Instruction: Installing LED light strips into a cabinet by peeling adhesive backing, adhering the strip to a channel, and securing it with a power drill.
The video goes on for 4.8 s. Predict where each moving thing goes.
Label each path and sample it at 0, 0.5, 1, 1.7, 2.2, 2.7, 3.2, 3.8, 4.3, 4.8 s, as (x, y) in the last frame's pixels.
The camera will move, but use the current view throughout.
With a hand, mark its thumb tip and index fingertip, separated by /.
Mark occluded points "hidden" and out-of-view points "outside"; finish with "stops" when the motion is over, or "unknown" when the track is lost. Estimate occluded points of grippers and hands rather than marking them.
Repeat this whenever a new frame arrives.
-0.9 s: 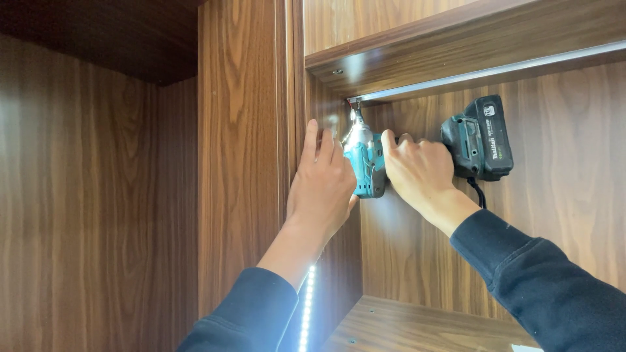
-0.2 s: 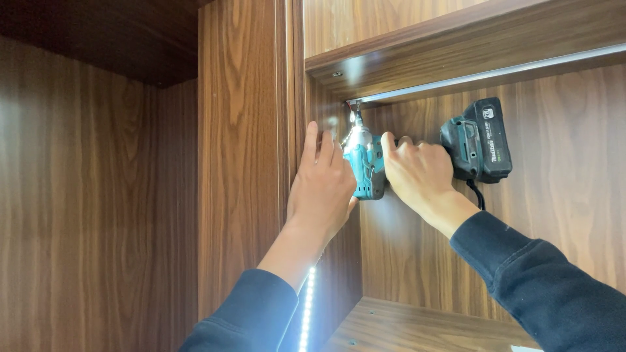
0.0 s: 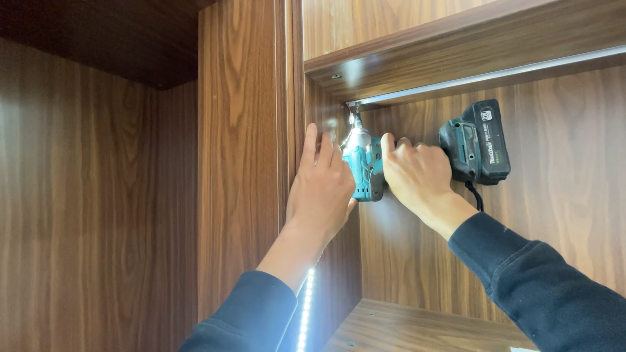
teal and black cordless drill: (415, 160) (414, 161) (414, 162) (414, 161) (413, 162) (414, 162) (417, 167) (419, 168) (420, 169) (438, 174)
lit LED light strip: (309, 286) (309, 287) (309, 286) (309, 285) (308, 284) (310, 285) (308, 285) (308, 285) (319, 284) (333, 288)
left hand: (350, 203)/(333, 170) (350, 203)/(334, 167) (350, 204)/(334, 166) (349, 204)/(334, 165) (349, 205)/(333, 166) (349, 205)/(334, 167) (351, 210)/(337, 168) (356, 214)/(339, 171) (362, 216)/(346, 173) (359, 189)/(351, 177)
right hand: (398, 163)/(396, 151) (397, 165)/(394, 149) (396, 164)/(394, 150) (397, 164)/(394, 150) (396, 164)/(393, 150) (395, 164)/(393, 151) (398, 167)/(395, 153) (402, 168)/(396, 155) (403, 172)/(397, 160) (423, 177)/(417, 165)

